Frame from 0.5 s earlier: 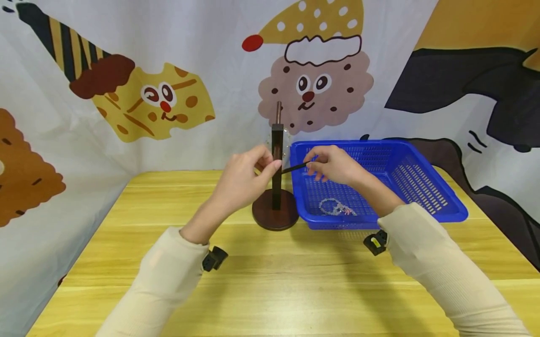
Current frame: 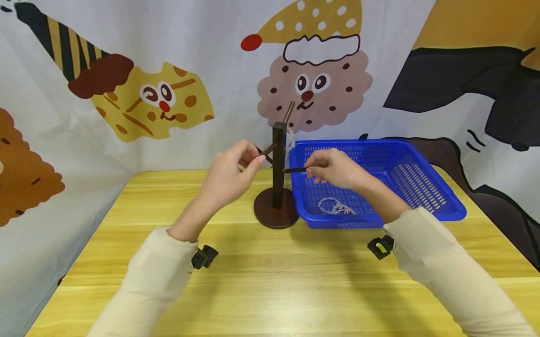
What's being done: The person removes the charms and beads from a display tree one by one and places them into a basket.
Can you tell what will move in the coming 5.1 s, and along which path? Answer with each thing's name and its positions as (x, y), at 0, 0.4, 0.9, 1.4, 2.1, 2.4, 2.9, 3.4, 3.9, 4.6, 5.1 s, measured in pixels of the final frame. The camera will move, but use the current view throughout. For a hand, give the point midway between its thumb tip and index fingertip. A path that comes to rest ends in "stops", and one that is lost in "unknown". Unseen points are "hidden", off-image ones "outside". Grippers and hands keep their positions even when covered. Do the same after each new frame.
left hand: (263, 160) (249, 154) (238, 143) (238, 137) stops
right hand: (308, 171) (302, 179) (290, 187) (282, 187) (282, 184) (288, 173) (293, 155) (287, 154) (287, 154) (291, 152) (299, 147)

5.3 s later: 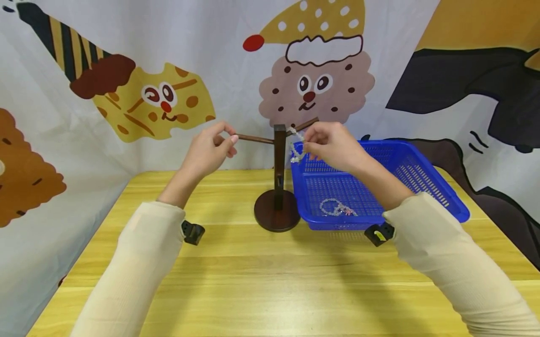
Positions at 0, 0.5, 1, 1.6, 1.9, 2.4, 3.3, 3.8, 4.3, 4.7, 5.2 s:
clear beaded bracelet with white charms: (296, 145) (305, 140) (315, 136) (322, 132) (327, 135) (338, 141) (358, 176) (355, 198) (332, 206) stops
right hand: (305, 145) (317, 140) (326, 136) (334, 131) (338, 130) (351, 132) (372, 170) (367, 192) (365, 190) (358, 178) (344, 169)

